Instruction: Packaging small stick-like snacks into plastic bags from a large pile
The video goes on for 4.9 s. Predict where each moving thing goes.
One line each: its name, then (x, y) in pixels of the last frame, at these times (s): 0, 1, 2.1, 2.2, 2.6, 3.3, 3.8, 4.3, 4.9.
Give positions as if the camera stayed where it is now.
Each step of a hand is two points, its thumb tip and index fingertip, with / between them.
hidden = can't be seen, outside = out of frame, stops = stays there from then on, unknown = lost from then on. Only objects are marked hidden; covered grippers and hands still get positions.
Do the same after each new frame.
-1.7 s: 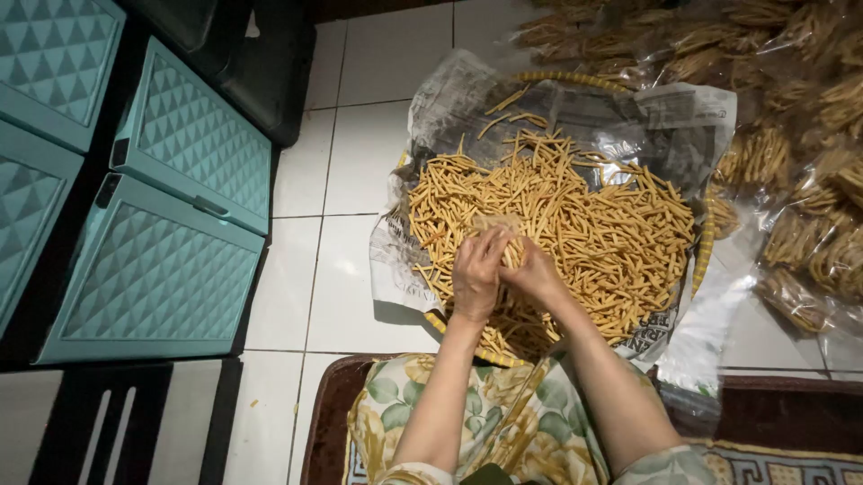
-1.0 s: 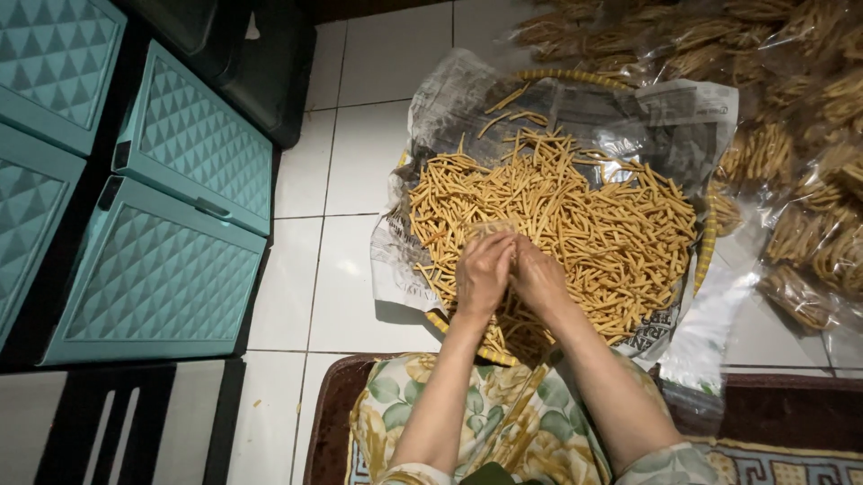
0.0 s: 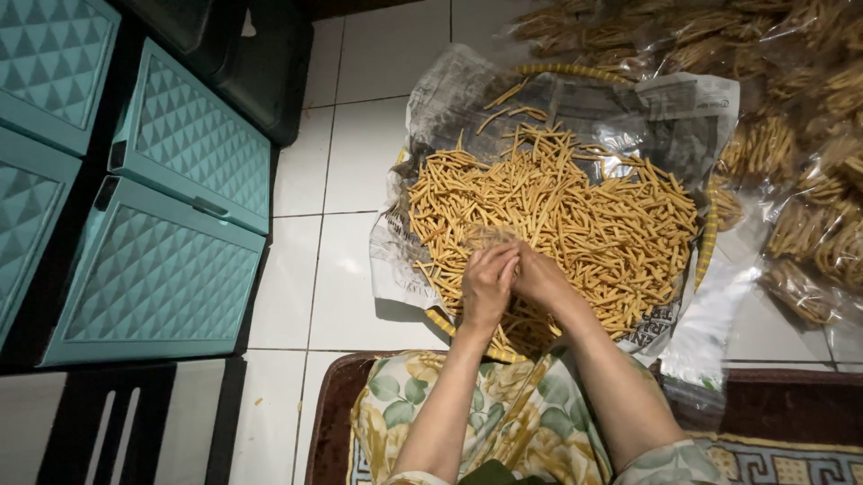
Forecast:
handful of yellow snack sticks: (515, 263) (521, 271) (525, 276) (525, 275) (515, 270) (517, 270) (509, 265) (505, 253) (487, 250)
left hand: (519, 261)/(521, 251) (500, 258)/(509, 251) (503, 273)/(513, 259) (498, 271)/(508, 256) (499, 266)/(506, 257) (496, 267)/(492, 266) (504, 268)/(503, 265) (507, 261)/(504, 259) (485, 222)/(487, 215)
right hand: (502, 286)/(512, 260) (515, 283)/(513, 263) (506, 274)/(504, 253) (506, 271)/(504, 256) (495, 278)/(497, 258) (502, 267)/(500, 244) (488, 279)/(504, 229) (490, 273)/(507, 233) (491, 264)/(490, 243)

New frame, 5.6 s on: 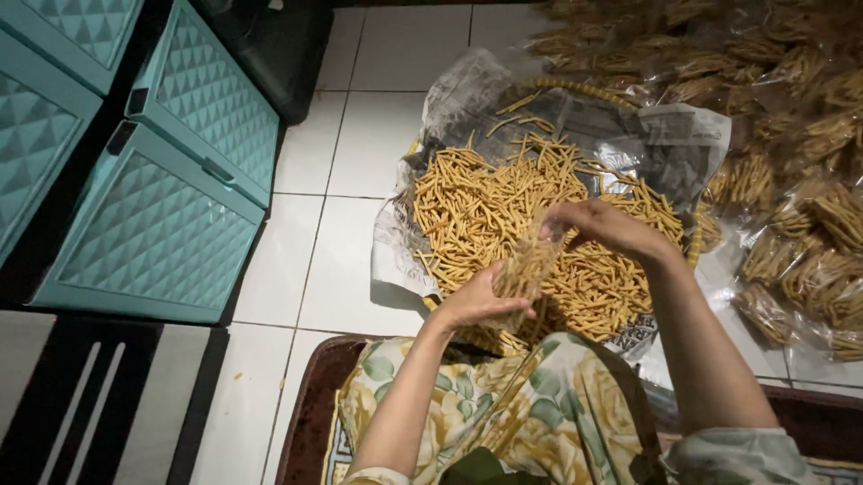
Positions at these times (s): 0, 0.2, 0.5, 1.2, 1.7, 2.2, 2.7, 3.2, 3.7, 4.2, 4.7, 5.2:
clear plastic bag: (526, 269) (531, 270) (529, 272) (535, 286) (536, 297) (513, 290) (444, 257) (489, 282) (517, 292) (511, 315) (499, 285) (459, 264)
few yellow snack sticks: hidden hidden hidden hidden hidden hidden hidden (582, 239) (555, 249) (518, 294) hidden hidden
left hand: (527, 316)/(524, 274) (531, 321)/(527, 277) (532, 314)/(522, 269) (539, 327)/(546, 287) (552, 329)/(563, 289) (532, 314)/(537, 291) (450, 261)/(457, 245) (492, 304)/(504, 270) (512, 321)/(526, 275) (519, 325)/(528, 294) (506, 312)/(511, 288) (474, 292)/(469, 275)
right hand: (550, 208)/(544, 233) (542, 263)/(539, 257) (549, 273)/(557, 271) (550, 271)/(541, 271) (549, 286)/(542, 282) (560, 228)/(561, 241) (540, 314)/(536, 304) (593, 239)/(586, 229) (583, 240)/(572, 234) (518, 288)/(511, 287) (526, 250)/(524, 250) (545, 244)/(540, 228)

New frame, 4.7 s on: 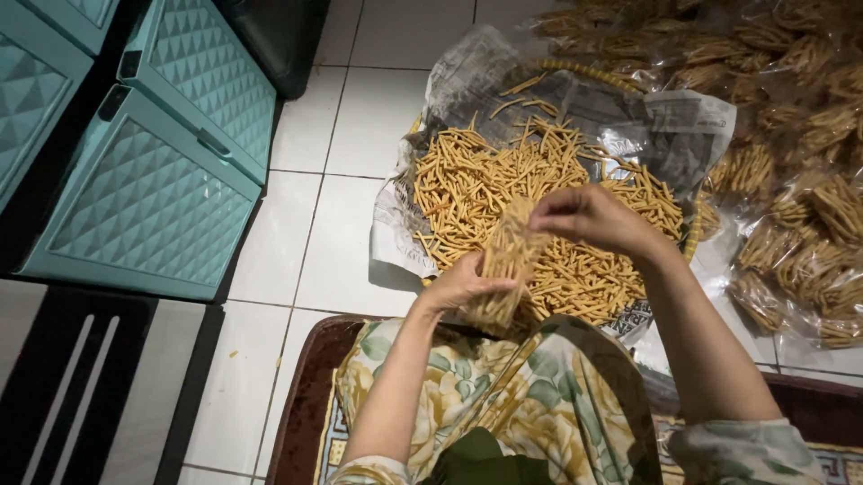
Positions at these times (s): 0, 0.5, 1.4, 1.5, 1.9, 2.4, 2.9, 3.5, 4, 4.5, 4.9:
clear plastic bag: (504, 265) (465, 243) (476, 245) (481, 246) (496, 248) (500, 248) (519, 250) (515, 269) (524, 270) (520, 275) (513, 279)
few yellow snack sticks: hidden hidden (531, 237) (522, 251) (517, 257) (532, 232) (570, 217) (525, 260) hidden hidden hidden
left hand: (511, 293)/(515, 269) (479, 272)/(474, 255) (489, 272)/(484, 256) (499, 272)/(492, 254) (512, 273)/(505, 258) (509, 283)/(501, 261) (513, 285)/(506, 251) (516, 293)/(517, 257) (528, 303)/(518, 263) (537, 302)/(523, 266) (543, 296)/(529, 266)
right hand: (534, 230)/(531, 230) (547, 228)/(542, 212) (537, 243)/(534, 238) (531, 257)/(524, 252) (516, 263)/(510, 259) (547, 238)/(541, 228) (604, 220)/(594, 208) (532, 255)/(523, 249) (547, 244)/(527, 243) (535, 245)/(525, 241) (535, 239)/(529, 231)

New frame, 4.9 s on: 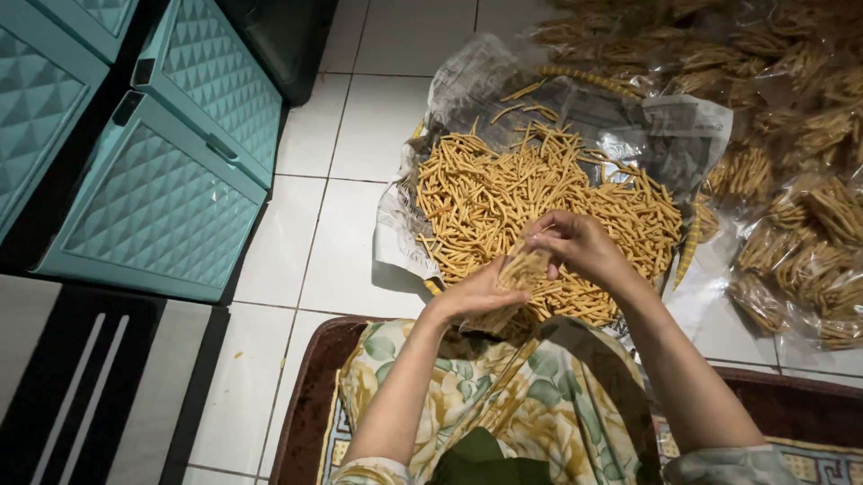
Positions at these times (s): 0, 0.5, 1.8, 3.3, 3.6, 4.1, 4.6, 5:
clear plastic bag: (515, 283) (507, 293) (502, 297) (526, 285) (527, 295) (633, 191) hidden hidden
left hand: (544, 298)/(530, 270) (546, 298)/(531, 262) (526, 296)/(531, 273) (538, 316)/(536, 277) (536, 333)/(540, 296) (472, 280)/(479, 270) (474, 285)/(480, 275) (500, 304)/(505, 292)
right hand: (536, 243)/(531, 235) (528, 261)/(520, 256) (511, 285)/(501, 262) (535, 236)/(548, 232) (558, 259)/(547, 258) (693, 163)/(665, 181) (727, 261)/(726, 267) (674, 325)/(698, 329)

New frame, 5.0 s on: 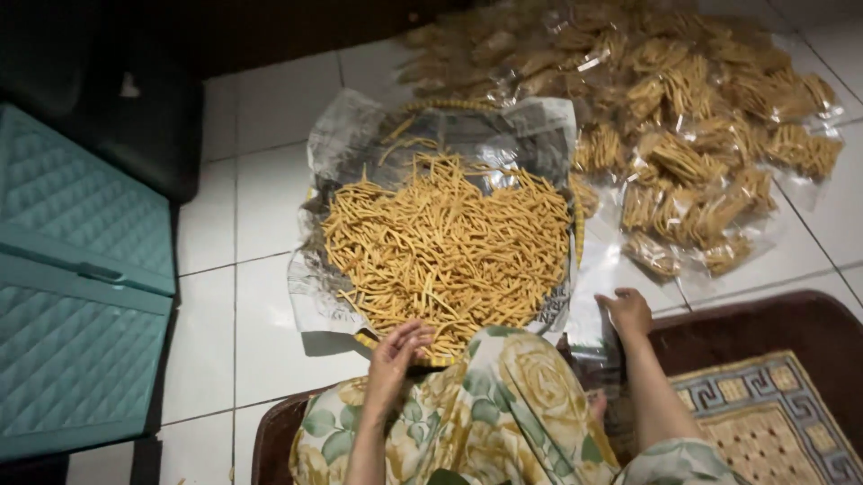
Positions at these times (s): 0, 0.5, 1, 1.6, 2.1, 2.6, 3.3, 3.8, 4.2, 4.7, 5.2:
clear plastic bag: hidden (604, 294) (452, 313) (436, 348) (440, 356) (435, 359) (384, 297) (356, 274) stops
left hand: (417, 336)/(422, 322) (430, 337)/(435, 320) (433, 276)/(416, 237) (434, 330)/(429, 329) (434, 335)/(431, 339) (434, 352)/(421, 351) (368, 301)/(358, 285) (333, 290)/(335, 273) stops
right hand: (595, 296)/(617, 292) (628, 276)/(619, 278) (469, 330)/(451, 308) (436, 341)/(438, 341) (441, 338)/(452, 350) (429, 361)/(442, 357) (374, 228)/(387, 203) (335, 193)/(369, 177) (325, 231)/(348, 193) (346, 236)/(331, 207) (341, 244)/(347, 212)

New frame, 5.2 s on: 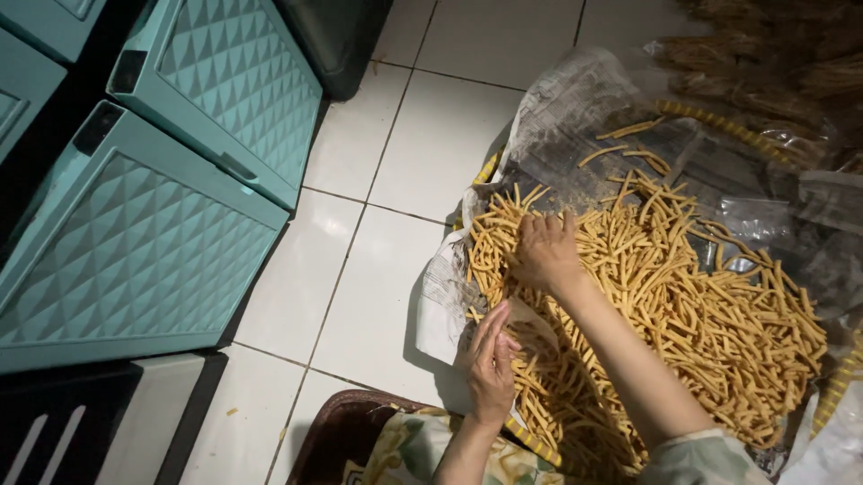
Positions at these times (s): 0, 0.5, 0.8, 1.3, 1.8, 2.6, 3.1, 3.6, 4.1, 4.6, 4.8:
clear plastic bag: (530, 330) (531, 332) (531, 333) (526, 334) (532, 338) (642, 351) (610, 336) (648, 345) (625, 332) (661, 348) (649, 343)
handful of yellow snack sticks: (537, 226) (539, 228) (537, 227) (557, 237) (639, 338) (672, 400) (690, 410) (672, 396) (663, 377) (659, 366) (661, 373)
left hand: (499, 339)/(507, 309) (498, 339)/(507, 311) (498, 340)/(508, 312) (496, 338)/(504, 313) (500, 337)/(509, 315) (660, 384)/(621, 330) (608, 343)/(584, 298) (657, 377)/(639, 321) (617, 351)/(594, 304) (663, 385)/(650, 335) (648, 374)/(629, 322)
right hand: (500, 253)/(524, 214) (536, 247)/(537, 237) (520, 245)/(527, 239) (557, 257)/(561, 231) (637, 332)/(649, 333) (661, 378)/(652, 371) (682, 393)/(672, 376) (652, 387)/(651, 365) (654, 364)/(649, 353) (648, 354)/(649, 360) (663, 347)/(655, 346)

